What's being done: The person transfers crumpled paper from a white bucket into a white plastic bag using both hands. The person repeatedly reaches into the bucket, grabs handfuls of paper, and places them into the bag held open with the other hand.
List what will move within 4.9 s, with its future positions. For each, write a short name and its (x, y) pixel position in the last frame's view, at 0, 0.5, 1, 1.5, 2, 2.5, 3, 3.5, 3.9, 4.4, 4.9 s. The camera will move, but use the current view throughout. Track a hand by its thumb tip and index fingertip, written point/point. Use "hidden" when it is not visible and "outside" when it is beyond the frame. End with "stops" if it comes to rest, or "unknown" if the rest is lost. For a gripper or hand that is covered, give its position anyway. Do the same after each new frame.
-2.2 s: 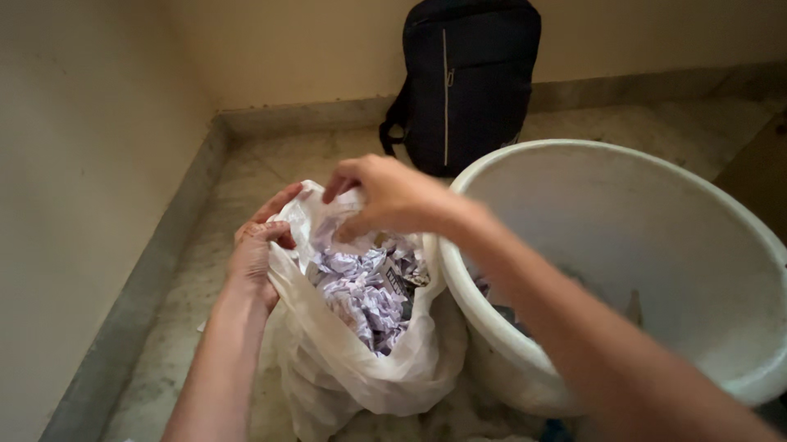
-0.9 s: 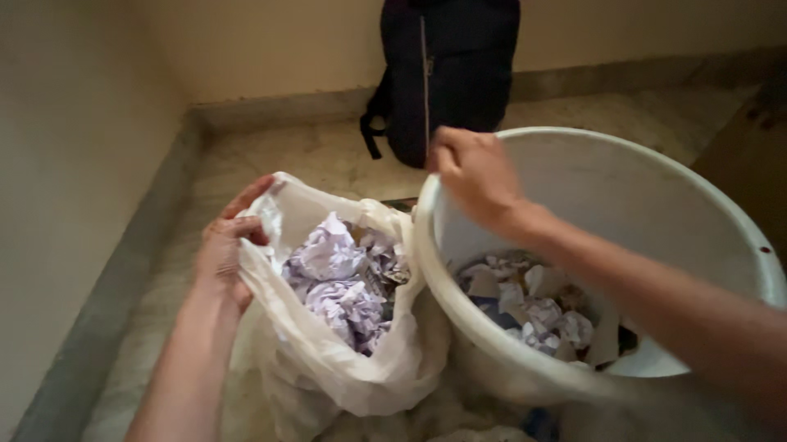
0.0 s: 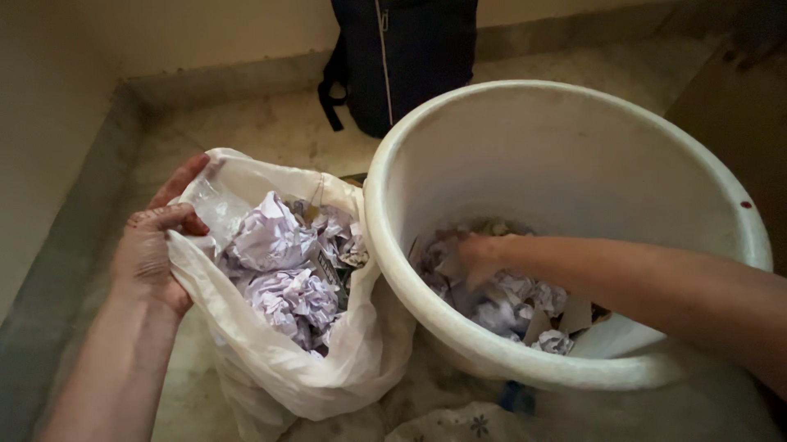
white plastic bag: (295, 309) (298, 312) (305, 308) (310, 307) (318, 301) (314, 299) (312, 314) (304, 319) (297, 318) (296, 304) (305, 304)
handful of paper scraps with blue piece: hidden (460, 295) (464, 302) (471, 253) (478, 213) (402, 79) hidden hidden hidden hidden hidden
left hand: (194, 216)/(201, 166) (197, 214)/(202, 165) (204, 214)/(209, 162) (225, 208)/(227, 158) (235, 212)/(238, 159) (226, 210)/(233, 157) (227, 213)/(231, 158) (211, 225)/(220, 172) (216, 210)/(213, 154) (186, 202)/(170, 146) (183, 219)/(176, 166)
right hand: (475, 290)/(449, 249) (476, 326)/(448, 279) (480, 316)/(464, 296) (486, 262)/(473, 256) (453, 213)/(468, 217) (360, 75)/(406, 96) (259, 197)/(291, 187) (247, 289)/(228, 225) (262, 302)/(254, 223) (301, 316)/(279, 283) (270, 269)/(303, 227)

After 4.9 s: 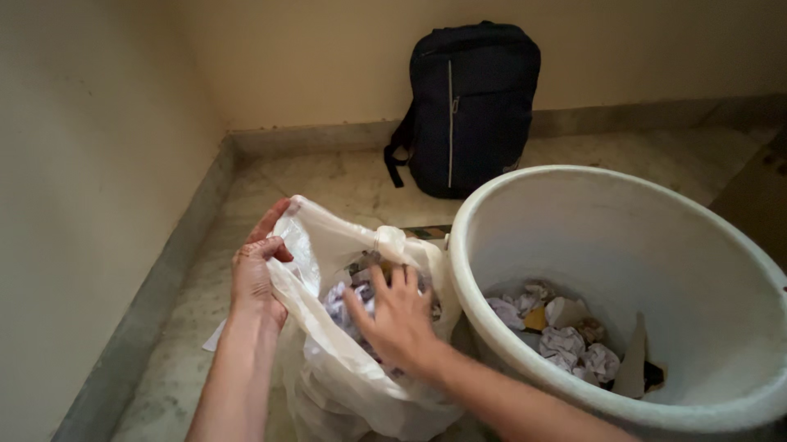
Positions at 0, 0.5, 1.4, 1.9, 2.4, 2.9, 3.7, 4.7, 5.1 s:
handful of crumpled white paper: (563, 312) (563, 312) (563, 312) (554, 298) (556, 303) (556, 309) (560, 279) (316, 231) hidden
left hand: (284, 248)/(284, 206) (288, 246)/(291, 203) (289, 249)/(292, 210) (288, 248)/(289, 208) (284, 252)/(288, 209) (285, 247)/(290, 209) (301, 246)/(303, 204) (301, 237)/(303, 201) (304, 243)/(311, 200)
right hand: (344, 298)/(371, 267) (335, 306)/(370, 273) (580, 342)/(550, 305) (561, 349)/(538, 299) (560, 343)/(554, 333) (565, 339)/(547, 315) (544, 293)/(557, 279) (325, 252)/(320, 214) (316, 306)/(322, 246)

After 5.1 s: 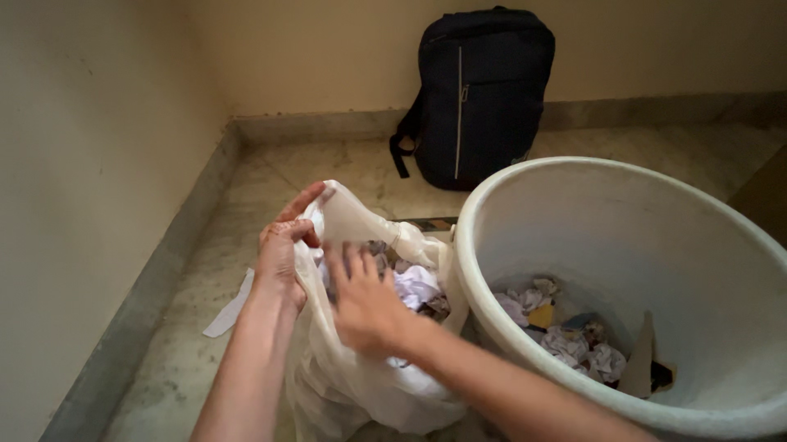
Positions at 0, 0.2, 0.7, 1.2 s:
left hand: (313, 233)/(320, 190) (315, 235)/(322, 191) (304, 240)/(313, 197) (296, 241)/(306, 200)
right hand: (324, 296)/(331, 236) (365, 342)/(331, 282) (327, 300)/(342, 249) (521, 192)/(503, 197)

